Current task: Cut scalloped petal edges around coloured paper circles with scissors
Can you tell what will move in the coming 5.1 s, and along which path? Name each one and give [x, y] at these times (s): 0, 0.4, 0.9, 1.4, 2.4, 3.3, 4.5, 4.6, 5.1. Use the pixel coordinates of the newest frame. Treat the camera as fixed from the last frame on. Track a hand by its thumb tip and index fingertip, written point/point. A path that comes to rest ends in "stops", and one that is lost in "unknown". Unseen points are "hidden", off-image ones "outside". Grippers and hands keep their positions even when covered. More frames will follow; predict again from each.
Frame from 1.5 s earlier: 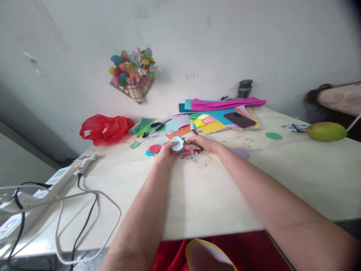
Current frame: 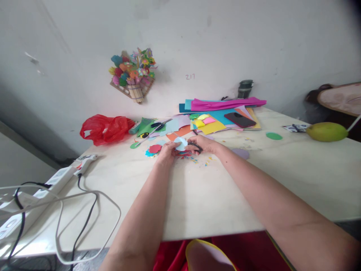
light blue paper circle: [181, 144] [181, 145] [188, 152] [181, 142] [174, 136] stops
black-handled scissors: [191, 144] [192, 143] [189, 135] [191, 135] [190, 140] [187, 142] stops
left hand: [181, 143]/[180, 142] [182, 144]/[180, 144] [188, 150]/[186, 150] [183, 145]/[183, 144] [175, 140]/[173, 139] stops
right hand: [183, 149]/[188, 148] [185, 148]/[188, 146] [186, 144]/[186, 137] [189, 142]/[189, 136] [185, 143]/[191, 148] [183, 147]/[188, 149] stops

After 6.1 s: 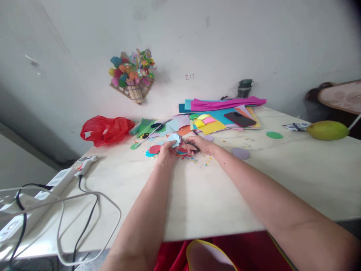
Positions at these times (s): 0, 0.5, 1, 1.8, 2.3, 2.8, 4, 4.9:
light blue paper circle: [175, 140] [177, 141] [178, 142] [180, 143] [185, 148] [180, 141] [175, 139] [175, 138]
black-handled scissors: [186, 142] [187, 142] [187, 142] [190, 135] [189, 135] [189, 135] [189, 142] [189, 142]
left hand: [176, 141]/[175, 135] [178, 142]/[178, 137] [179, 141]/[179, 139] [181, 144]/[180, 142] [188, 148]/[188, 147] [182, 142]/[180, 142] [177, 141]/[174, 139] [177, 140]/[174, 139]
right hand: [181, 146]/[185, 148] [181, 147]/[185, 148] [180, 148]/[184, 147] [184, 142]/[187, 139] [187, 143]/[186, 137] [186, 143]/[186, 137] [185, 148]/[190, 150] [184, 146]/[190, 149]

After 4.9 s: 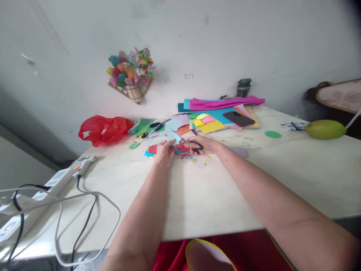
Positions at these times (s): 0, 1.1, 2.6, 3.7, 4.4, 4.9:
light blue paper circle: [174, 138] [173, 138] [177, 140] [178, 141] [185, 146] [179, 142]
black-handled scissors: [188, 142] [187, 142] [188, 142] [188, 142] [190, 133] [187, 135]
left hand: [175, 140]/[173, 139] [175, 140]/[172, 139] [178, 142]/[177, 140] [178, 142]/[177, 142] [186, 147]/[185, 147] [181, 142]/[179, 142]
right hand: [183, 145]/[189, 149] [183, 147]/[189, 150] [182, 148]/[185, 147] [180, 147]/[185, 147] [186, 141]/[187, 135] [184, 143]/[184, 137]

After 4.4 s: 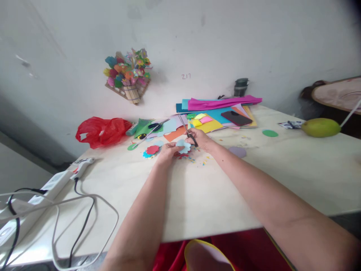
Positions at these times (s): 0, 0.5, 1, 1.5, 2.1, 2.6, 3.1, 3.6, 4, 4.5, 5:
light blue paper circle: [183, 147] [177, 142] [174, 140] stops
black-handled scissors: [188, 133] [185, 135] [188, 139] [187, 141] stops
left hand: [184, 147]/[183, 147] [179, 142]/[177, 143] [175, 140]/[173, 140] stops
right hand: [185, 141]/[185, 135] [183, 144]/[182, 138] [183, 143]/[188, 146] [183, 146]/[186, 148] [182, 147]/[187, 149] stops

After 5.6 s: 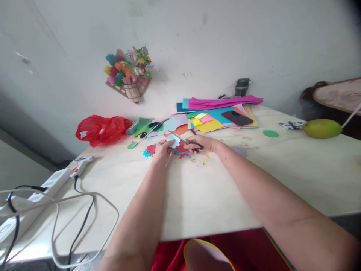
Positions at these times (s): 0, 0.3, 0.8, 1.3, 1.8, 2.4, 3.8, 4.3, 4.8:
light blue paper circle: [174, 141] [174, 141] [173, 141] [174, 141] [176, 142] [178, 142] [184, 147] [180, 144] [174, 139]
black-handled scissors: [187, 142] [187, 142] [187, 142] [187, 142] [188, 143] [188, 143] [189, 134] stops
left hand: [175, 140]/[174, 139] [175, 140]/[173, 139] [174, 140]/[174, 139] [175, 140]/[174, 140] [176, 141]/[174, 141] [178, 142]/[175, 144] [182, 147]/[178, 148] [181, 144]/[178, 145] [175, 139]/[173, 140]
right hand: [182, 149]/[188, 149] [183, 150]/[187, 149] [183, 150]/[186, 148] [183, 149]/[186, 147] [182, 147]/[185, 147] [182, 147]/[185, 147] [185, 143]/[186, 136] [185, 143]/[183, 137] [184, 143]/[185, 139]

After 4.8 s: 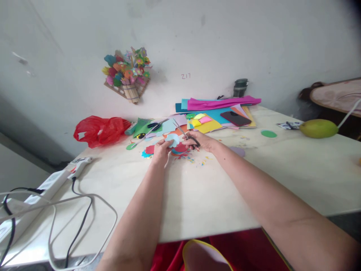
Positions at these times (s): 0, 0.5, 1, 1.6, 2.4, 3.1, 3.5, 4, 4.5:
right hand: [183, 143]/[183, 139] [183, 146]/[187, 149] stops

